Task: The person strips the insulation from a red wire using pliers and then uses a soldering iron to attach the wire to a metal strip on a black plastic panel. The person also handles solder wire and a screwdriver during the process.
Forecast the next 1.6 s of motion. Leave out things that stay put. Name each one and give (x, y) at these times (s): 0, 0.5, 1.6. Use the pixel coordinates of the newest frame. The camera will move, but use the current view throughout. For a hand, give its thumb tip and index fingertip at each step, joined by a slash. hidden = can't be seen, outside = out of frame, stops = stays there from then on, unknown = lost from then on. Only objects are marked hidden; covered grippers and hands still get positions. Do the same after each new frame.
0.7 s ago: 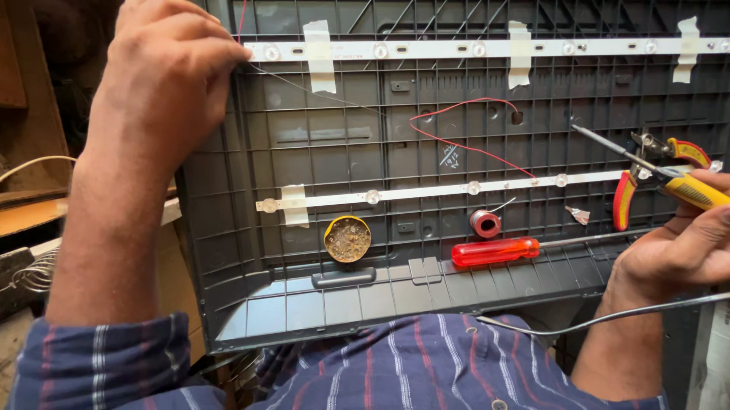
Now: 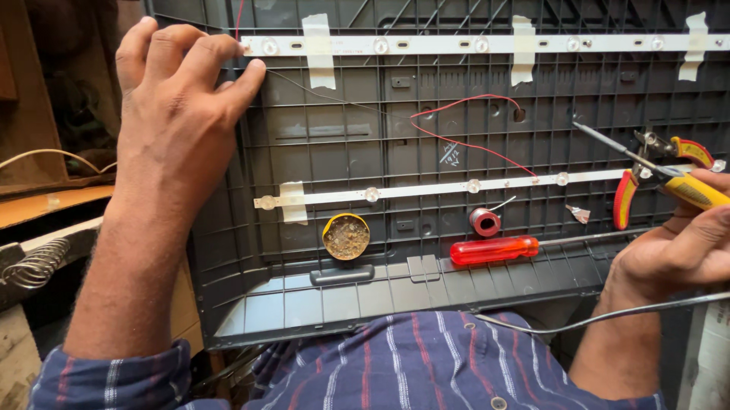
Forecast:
yellow-handled soldering iron: (682, 186) (682, 186) (696, 193)
left hand: (212, 99)/(240, 80) (219, 98)/(249, 79) (249, 115)/(269, 93)
right hand: (727, 221)/(694, 190) (725, 219)/(691, 190) outside

